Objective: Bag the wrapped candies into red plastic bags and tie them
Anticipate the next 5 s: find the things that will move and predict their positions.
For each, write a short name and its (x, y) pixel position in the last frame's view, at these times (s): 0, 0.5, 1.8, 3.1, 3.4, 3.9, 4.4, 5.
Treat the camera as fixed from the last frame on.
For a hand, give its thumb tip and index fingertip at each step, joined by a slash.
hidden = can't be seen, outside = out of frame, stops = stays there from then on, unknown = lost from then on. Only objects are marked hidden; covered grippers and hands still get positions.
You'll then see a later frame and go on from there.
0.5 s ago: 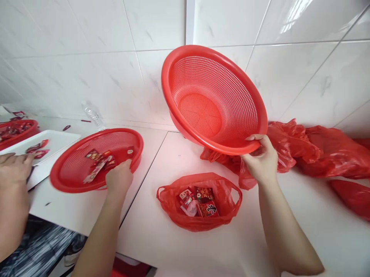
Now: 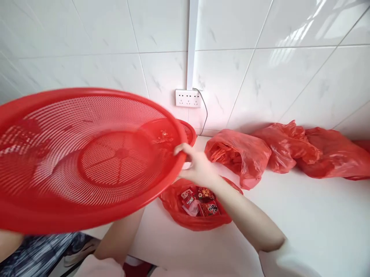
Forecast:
red plastic colander basket: (92, 160) (87, 176) (135, 153) stops
red plastic colander basket: (137, 147) (166, 136) stops
red plastic bag: (198, 206) (198, 206) (211, 203) (202, 171) (209, 174) (211, 170) (216, 167) (215, 175)
dark red and gold snack packet: (138, 141) (165, 132) stops
long pink candy packet: (136, 151) (160, 140) stops
right hand: (171, 172)/(175, 158) (119, 187)/(126, 171) (265, 169)/(263, 158) (225, 173)/(221, 172) (224, 167)/(212, 159) (216, 153)/(212, 152) (241, 156)/(241, 161) (254, 161)/(257, 169)

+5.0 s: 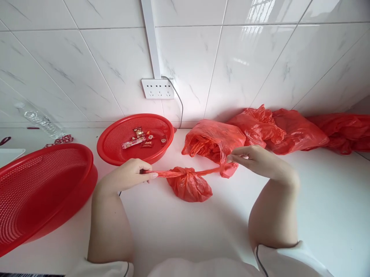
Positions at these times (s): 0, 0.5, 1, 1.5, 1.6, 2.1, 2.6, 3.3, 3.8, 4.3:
red plastic bag: (190, 185) (196, 191) (340, 195) (369, 186) (369, 186) (369, 186) (369, 186) (369, 186) (369, 186) hidden
red plastic bag: hidden hidden hidden hidden hidden (198, 158) (202, 158) (193, 162) (185, 162) (187, 170)
red bag stuffed with spare bags: (214, 142) (214, 142) (214, 142) (214, 139) (214, 139) (206, 139) (213, 137) (210, 151) stops
left hand: (156, 174)/(145, 183) (158, 167)/(155, 162) (159, 166)/(157, 162) (160, 168)/(159, 165) (161, 168)/(160, 165) (186, 172)/(187, 166) (207, 157)/(207, 153) (184, 173)/(183, 169) unknown
right hand: (229, 156)/(233, 163) (206, 189)/(196, 187) (366, 190)/(346, 178) (216, 157)/(216, 152) (221, 151)/(220, 147) (218, 136)/(221, 144) (219, 142)/(217, 140) (238, 133)/(233, 140) (208, 163)/(205, 159) (193, 174)/(194, 176)

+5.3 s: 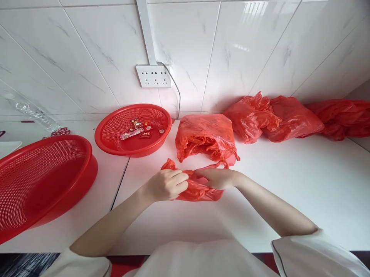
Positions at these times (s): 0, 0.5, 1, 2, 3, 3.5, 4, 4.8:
red plastic colander basket: (134, 130) (134, 130) (134, 130) (134, 130) (145, 119) (156, 107) (169, 109) (150, 112)
red plastic bag: (195, 185) (194, 174) (185, 180) (177, 176) (173, 177) (182, 183) stops
dark red and gold snack packet: (136, 123) (136, 123) (136, 123) (136, 123) (168, 131) (175, 134) (186, 142) (182, 157)
long pink candy packet: (131, 134) (131, 134) (131, 134) (131, 134) (148, 143) (153, 146) (159, 148) (150, 145)
left hand: (181, 183)/(178, 191) (173, 180)/(173, 179) (171, 188)/(174, 181) (164, 178)/(168, 171) (153, 158)/(154, 156) (166, 164)/(169, 159) (169, 166)/(173, 159) (162, 159)/(167, 154)
right hand: (202, 184)/(197, 180) (213, 176)/(200, 155) unknown

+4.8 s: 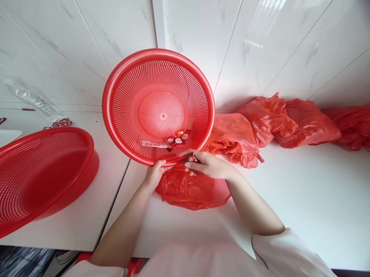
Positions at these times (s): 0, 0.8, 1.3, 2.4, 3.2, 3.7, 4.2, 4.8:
red plastic colander basket: (158, 109) (168, 110) (160, 109) (174, 104) (147, 94) (159, 98) (166, 101) (168, 106)
dark red and gold snack packet: (193, 162) (194, 197) stops
red snack packet: (179, 151) (181, 154) (186, 158) (191, 189) stops
long pink candy packet: (155, 144) (160, 149) (157, 145) (176, 142) (190, 177) stops
small red candy with round label: (179, 141) (180, 142) (181, 143) hidden (178, 140) (176, 147) (182, 161) (180, 180)
small red and gold candy: (180, 133) (187, 136) (182, 134) (192, 139) (176, 133) (179, 137) (180, 140) (181, 142)
small red candy with round label: (186, 136) (192, 140) (187, 136) (202, 139) (185, 131) (188, 135) (188, 137) (190, 139)
left hand: (167, 160)/(172, 154) (170, 163)/(176, 156) (168, 161)/(174, 159) (175, 167)/(180, 160) (168, 160)/(168, 147) (170, 161)/(172, 150) (171, 162)/(174, 154) (173, 163)/(175, 154)
right hand: (187, 164)/(179, 159) (179, 170)/(175, 152) (189, 156)/(180, 151) (184, 147)/(183, 154) (196, 162)/(189, 162) (179, 167)/(178, 153) (182, 163)/(175, 159) (188, 155)/(179, 150)

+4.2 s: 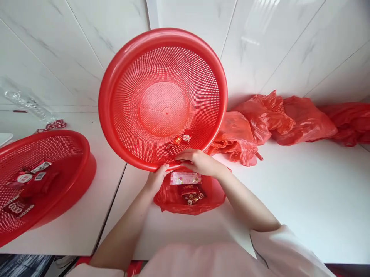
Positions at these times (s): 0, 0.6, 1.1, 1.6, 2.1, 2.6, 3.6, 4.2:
red plastic colander basket: (163, 101) (165, 105) (165, 105) (159, 105) (170, 107) (163, 106) (156, 108) (165, 90)
small red candy with round label: (180, 162) (179, 181) stops
small dark red candy: (169, 146) (171, 148) (172, 161) (173, 176) hidden hidden hidden hidden
small red and gold candy: (178, 140) (179, 142) (180, 143) (177, 141) (179, 159) (184, 169) (173, 188) (173, 188)
small red candy with round label: (186, 137) (188, 138) (188, 139) (185, 138) (190, 142) (185, 139) (187, 166) (192, 192)
left hand: (170, 163)/(172, 155) (171, 163)/(174, 154) (171, 164)/(173, 158) (169, 162)/(173, 157) (172, 165)/(176, 162) (170, 162)/(175, 158) (167, 161)/(173, 157) (165, 170)/(167, 158)
right hand: (181, 164)/(173, 159) (186, 155)/(178, 150) (179, 161)/(171, 157) (181, 169)/(181, 175) (179, 168)/(175, 158) (184, 167)/(183, 172) (186, 163)/(185, 169) (212, 142)/(213, 134)

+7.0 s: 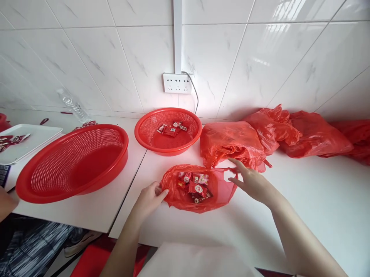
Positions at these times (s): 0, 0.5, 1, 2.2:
red plastic bag: (198, 189) (193, 163) (195, 162) (195, 167)
left hand: (167, 188)/(164, 191) (142, 133)/(147, 127) (207, 142)/(198, 138) (196, 155)/(190, 164)
right hand: (231, 175)/(228, 160) (259, 122)/(262, 118) (211, 127)/(204, 121) (205, 138)/(198, 138)

